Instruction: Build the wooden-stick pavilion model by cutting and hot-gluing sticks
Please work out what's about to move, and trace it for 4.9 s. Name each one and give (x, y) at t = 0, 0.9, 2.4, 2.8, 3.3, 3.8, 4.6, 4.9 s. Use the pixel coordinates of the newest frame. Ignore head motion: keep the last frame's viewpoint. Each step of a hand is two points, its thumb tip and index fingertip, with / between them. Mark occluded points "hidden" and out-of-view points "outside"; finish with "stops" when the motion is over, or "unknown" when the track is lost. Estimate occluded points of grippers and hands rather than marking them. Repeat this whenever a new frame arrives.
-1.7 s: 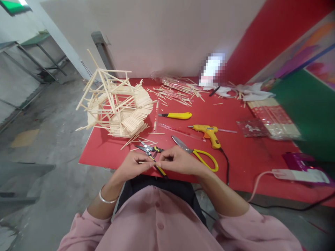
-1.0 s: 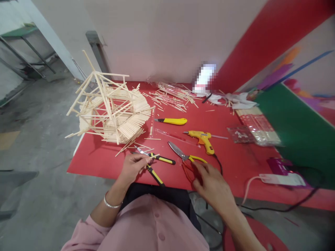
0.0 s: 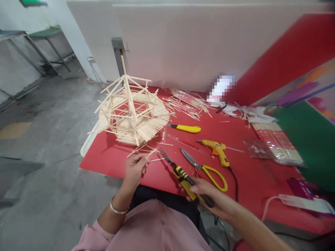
black and yellow wire-stripper pliers: (181, 176) (180, 179) (179, 178) (178, 178) (178, 176) (179, 180) (176, 165) (181, 169)
short wooden stick: (150, 153) (164, 158) (166, 161) (166, 161) (165, 157) (163, 155) (163, 155) (169, 160)
left hand: (149, 155)/(150, 158) (165, 159)/(167, 165) (165, 162)/(168, 168) (166, 162)/(163, 172) (166, 157)/(165, 161) (163, 153)/(164, 155) (165, 152)/(162, 152) (171, 156)/(169, 162)
right hand: (188, 187)/(175, 182) (182, 199)/(170, 169) (180, 199)/(171, 169) (181, 197)/(172, 170) (181, 198)/(170, 167) (186, 205)/(169, 185) (176, 164)/(174, 158) (176, 159)/(171, 155)

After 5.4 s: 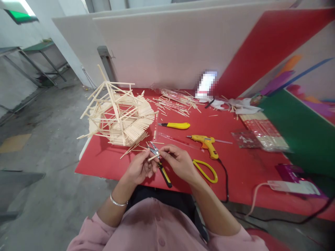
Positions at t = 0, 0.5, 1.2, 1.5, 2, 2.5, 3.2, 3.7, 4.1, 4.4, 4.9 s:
scissors with red and yellow handles: (197, 165) (197, 165) (190, 163) (193, 161) (180, 169) (174, 166) (173, 167) (178, 167) (175, 169) stops
left hand: (150, 149)/(157, 161) (149, 156)/(150, 152) (157, 154)/(158, 154) (156, 155)/(158, 155) (156, 156)/(162, 156) (154, 155)/(159, 156) (156, 155)/(161, 159) (158, 154)/(162, 159) (157, 155)/(160, 159) stops
right hand: (161, 151)/(159, 156) (163, 154)/(160, 157) (200, 175)/(195, 161) (201, 172)/(197, 157) (171, 177)/(173, 157) (168, 174)/(169, 156) (167, 176)/(169, 157) (172, 175)/(172, 158) (169, 178)/(169, 160) stops

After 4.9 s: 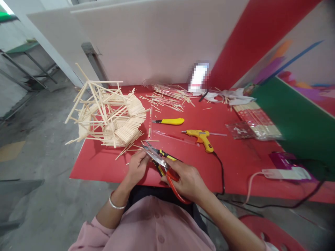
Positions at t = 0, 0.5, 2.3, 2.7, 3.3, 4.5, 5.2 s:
scissors with red and yellow handles: (167, 167) (168, 168) (189, 158) stops
yellow hot glue gun: (201, 136) (201, 136) (201, 136) (201, 136) (150, 123) (131, 123) (132, 122)
short wooden stick: hidden hidden (133, 152) (132, 146) (120, 142) (119, 140) (119, 140)
left hand: (150, 154)/(154, 159) (151, 156)/(151, 164) (135, 153)/(135, 154) (136, 151)/(133, 150) (125, 145)/(125, 148) stops
right hand: (163, 177)/(163, 159) (165, 177)/(165, 159) (159, 158)/(155, 153) (206, 142)/(206, 142) (146, 137)/(155, 126) (138, 130)/(140, 120) (139, 129)/(140, 118)

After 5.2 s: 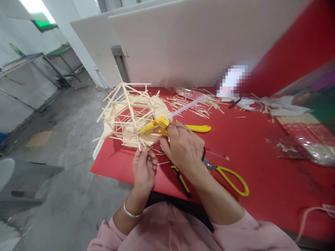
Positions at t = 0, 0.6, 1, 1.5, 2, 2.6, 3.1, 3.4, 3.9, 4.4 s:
yellow hot glue gun: (158, 126) (158, 126) (159, 127) (162, 133) (160, 139) (158, 138) (168, 133) (170, 134) (171, 134) (191, 130)
right hand: (165, 134)/(167, 123) (165, 134)/(166, 122) (167, 135)/(169, 124) (170, 139)/(171, 128) (171, 143)/(166, 134) (170, 141)/(166, 130) (173, 141)/(179, 129) (173, 142)/(179, 131) (174, 142)/(180, 136) (177, 144)/(190, 142)

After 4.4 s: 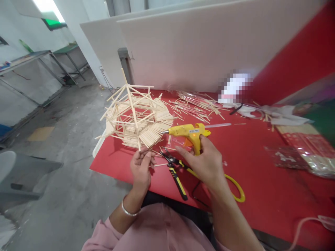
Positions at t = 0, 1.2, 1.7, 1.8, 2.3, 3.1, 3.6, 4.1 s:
yellow hot glue gun: (191, 133) (185, 164) stops
short wooden stick: (145, 146) (145, 146) (145, 145) (145, 145) (144, 142) (144, 142) (144, 143) (143, 140)
left hand: (150, 152)/(148, 149) (146, 151)/(147, 147) (144, 151)/(145, 146) (143, 150)/(145, 146) (144, 144)/(144, 149) (144, 144)/(144, 149) (144, 148)/(145, 155) (134, 151)/(133, 136)
right hand: (176, 146)/(189, 145) (152, 148)/(145, 145) stops

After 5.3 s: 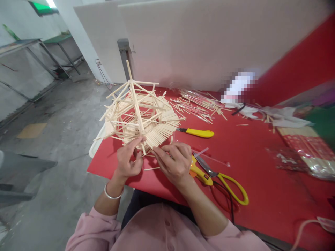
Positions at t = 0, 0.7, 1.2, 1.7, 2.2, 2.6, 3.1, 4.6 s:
yellow hot glue gun: (198, 172) (198, 172) (198, 172) (198, 172) (198, 172) (198, 172) (192, 169) (187, 169)
left hand: (141, 153)/(142, 137) (141, 153)/(143, 137) (141, 152)/(142, 138) (139, 151)/(138, 136) (128, 146)/(130, 134) (127, 146)/(124, 145) (153, 168)/(154, 168) (150, 158)/(153, 154)
right hand: (156, 151)/(154, 149) (156, 151)/(154, 149) (156, 151)/(155, 149) (156, 151)/(154, 149) (157, 152)/(155, 149) (167, 158)/(166, 153) (201, 172)/(199, 167) (185, 160)/(181, 157)

